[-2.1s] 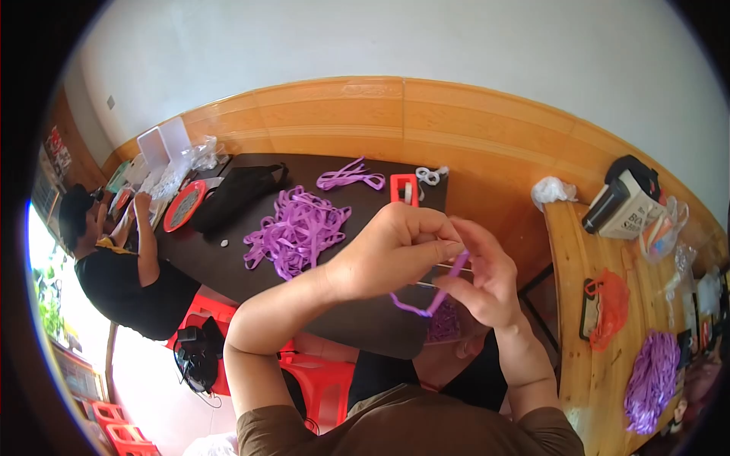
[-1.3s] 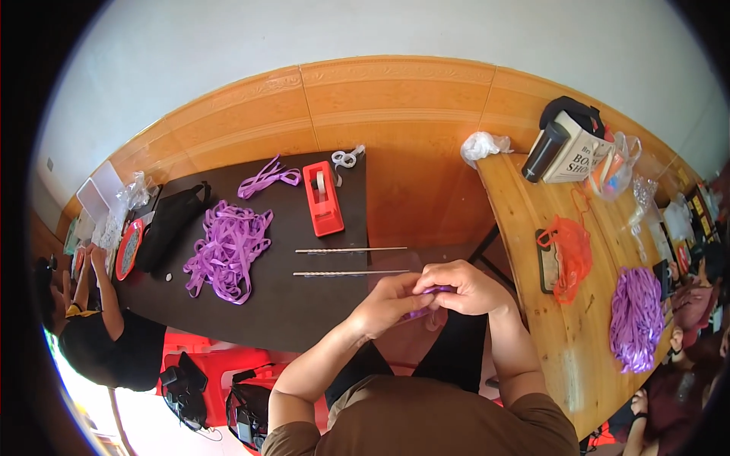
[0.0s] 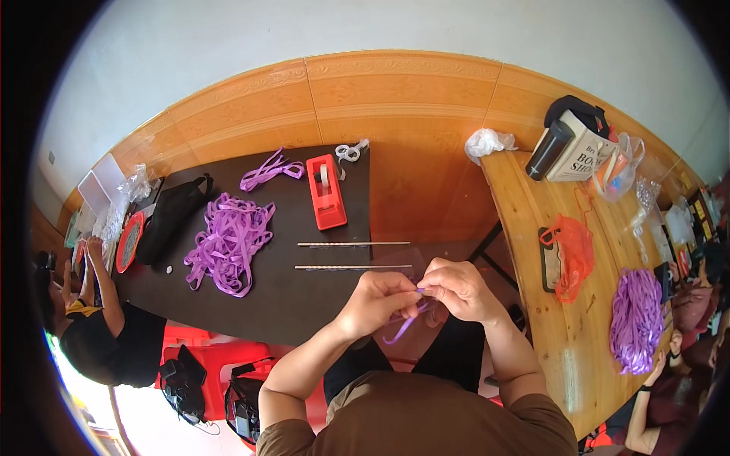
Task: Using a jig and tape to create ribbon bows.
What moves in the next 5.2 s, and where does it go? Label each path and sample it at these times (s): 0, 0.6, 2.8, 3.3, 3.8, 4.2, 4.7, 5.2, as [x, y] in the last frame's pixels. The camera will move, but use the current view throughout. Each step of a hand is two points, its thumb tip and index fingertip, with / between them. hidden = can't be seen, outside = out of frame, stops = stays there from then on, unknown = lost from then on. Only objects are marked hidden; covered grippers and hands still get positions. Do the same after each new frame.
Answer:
purple ribbon: [411, 313] [414, 296] [426, 291] [423, 268] [394, 250] [390, 258] stops
left hand: [415, 296]/[415, 298] [406, 290]/[408, 293] [421, 298]/[428, 302] [422, 285]/[428, 285] [396, 272]/[399, 267] [390, 272]/[397, 270] [396, 276]/[398, 273] [394, 276]/[391, 273]
right hand: [426, 290]/[425, 287] [441, 268]/[438, 259] [430, 286]/[426, 276] [427, 254]/[422, 248] [393, 234]/[391, 227] [393, 269]/[390, 264] [394, 318]/[394, 318] [398, 340]/[397, 341]

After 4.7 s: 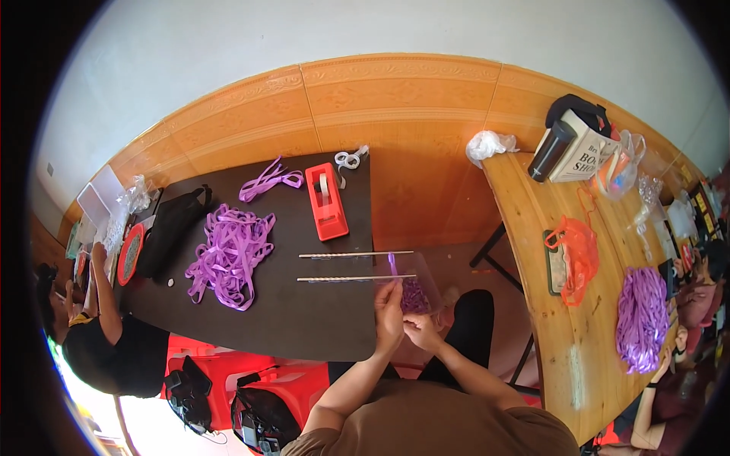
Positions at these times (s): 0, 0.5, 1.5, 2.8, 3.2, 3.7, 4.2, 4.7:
purple ribbon: [394, 268] [394, 269] [396, 284] [390, 236] [389, 235] [395, 268] [395, 275] [399, 282]
left hand: [401, 285]/[403, 282] [399, 284]/[395, 281] [398, 297]/[407, 295] [333, 307]/[344, 288] [415, 312]/[419, 306] [394, 263]/[390, 248] [399, 292]/[406, 290] [403, 299]/[409, 296]
right hand: [400, 325]/[400, 325] [404, 347]/[403, 348] [411, 362]/[406, 359] [387, 237]/[393, 244] [384, 233]/[388, 236] [395, 258]/[396, 260] [409, 320]/[408, 323] [408, 328]/[406, 324]

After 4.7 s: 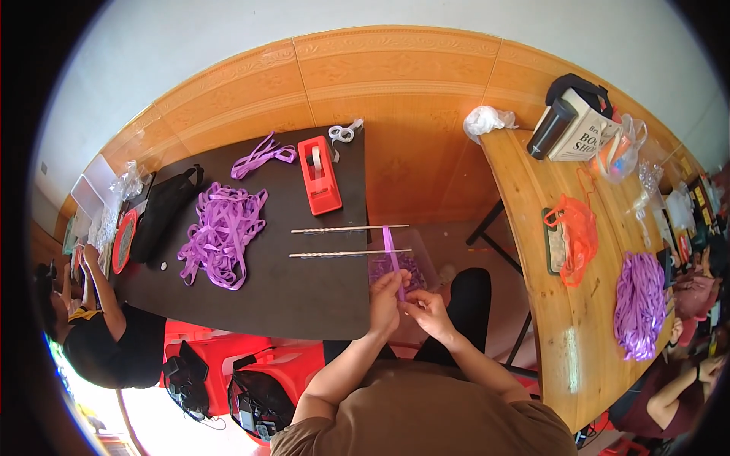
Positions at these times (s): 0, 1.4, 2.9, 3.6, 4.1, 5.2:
purple ribbon: [394, 258] [389, 253] [389, 230] [391, 240] stops
left hand: [398, 275]/[405, 272] [399, 309]/[411, 311] [397, 256]/[397, 246] [390, 242]/[392, 233] [387, 249]/[392, 241] [365, 258]/[391, 258]
right hand: [403, 305]/[402, 301] [395, 286]/[388, 276] [382, 213]/[386, 216] [395, 241]/[390, 243] [394, 258]/[388, 256] [388, 257]/[385, 263]

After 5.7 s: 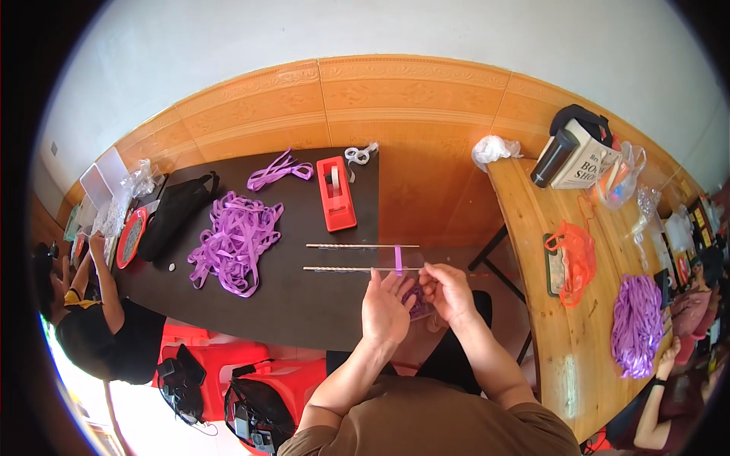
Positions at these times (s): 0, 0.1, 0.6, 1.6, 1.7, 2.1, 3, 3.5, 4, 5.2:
piece of clear tape: hidden hidden hidden [344, 202] [343, 205] [346, 217] [399, 255] hidden hidden hidden
left hand: [373, 273]/[401, 271] [372, 274]/[401, 271] [373, 273]/[406, 270] [380, 273]/[410, 265] [379, 273]/[408, 266] [376, 273]/[408, 265] [377, 268]/[396, 266] [380, 265]/[395, 263] [387, 263]/[395, 263] [395, 260]/[401, 261]
right hand: [429, 266]/[425, 271] [430, 256]/[426, 258] [340, 193]/[345, 205] [346, 212]/[347, 215] [347, 213]/[348, 220] [348, 214]/[352, 223] [406, 259]/[411, 258] [403, 259]/[407, 261] [404, 258]/[409, 254] [399, 238]/[410, 255]

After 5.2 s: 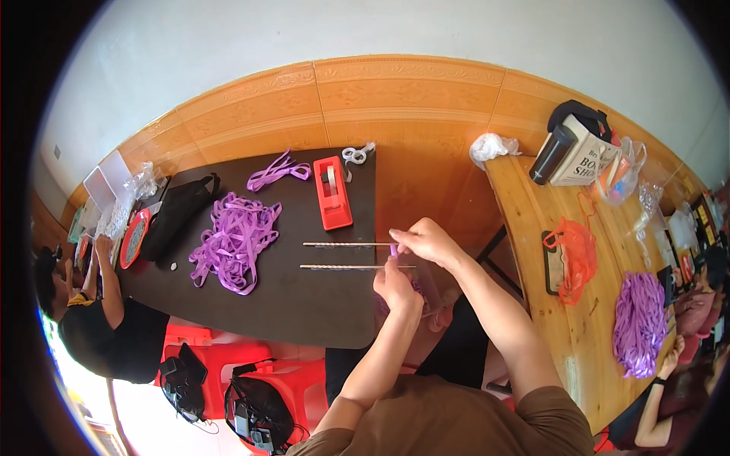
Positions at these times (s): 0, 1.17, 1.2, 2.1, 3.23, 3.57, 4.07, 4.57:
right hand: [393, 236]/[404, 253] [410, 254]/[407, 254] [410, 255]/[407, 254] [391, 254]/[386, 261] [390, 254]/[392, 254] stops

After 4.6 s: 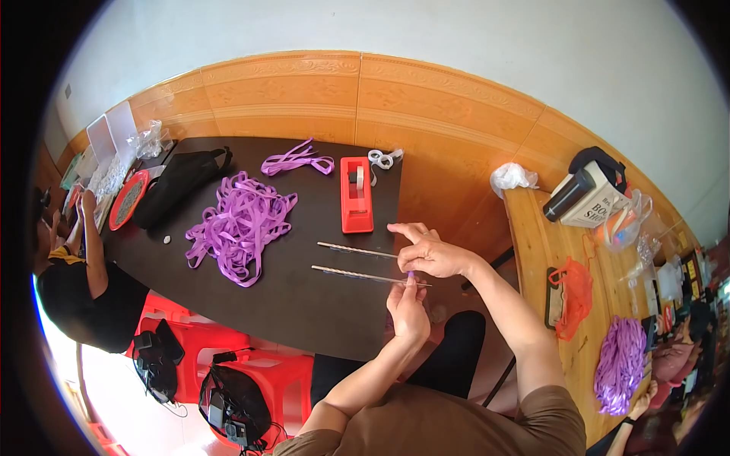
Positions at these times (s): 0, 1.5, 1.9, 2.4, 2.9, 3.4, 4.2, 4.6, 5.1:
purple ribbon: hidden hidden hidden hidden hidden [407, 319] [478, 344] [458, 331] [433, 322]
purple ribbon: hidden hidden hidden hidden hidden [299, 262] [339, 267] [320, 264] hidden
left hand: [411, 278]/[413, 277] [460, 370]/[464, 370] [354, 336]/[363, 332] [264, 226]/[263, 223] [286, 244]/[286, 238] [396, 325]/[398, 309] [305, 262]/[308, 259] [252, 254]/[255, 250] [419, 312]/[429, 299]
right hand: [408, 269]/[412, 272] [413, 271]/[412, 258] [424, 271]/[425, 261] [427, 281]/[431, 274] [471, 283]/[470, 279] [427, 316]/[420, 309] [544, 316]/[525, 306] [464, 306]/[458, 294] [446, 307]/[442, 294]

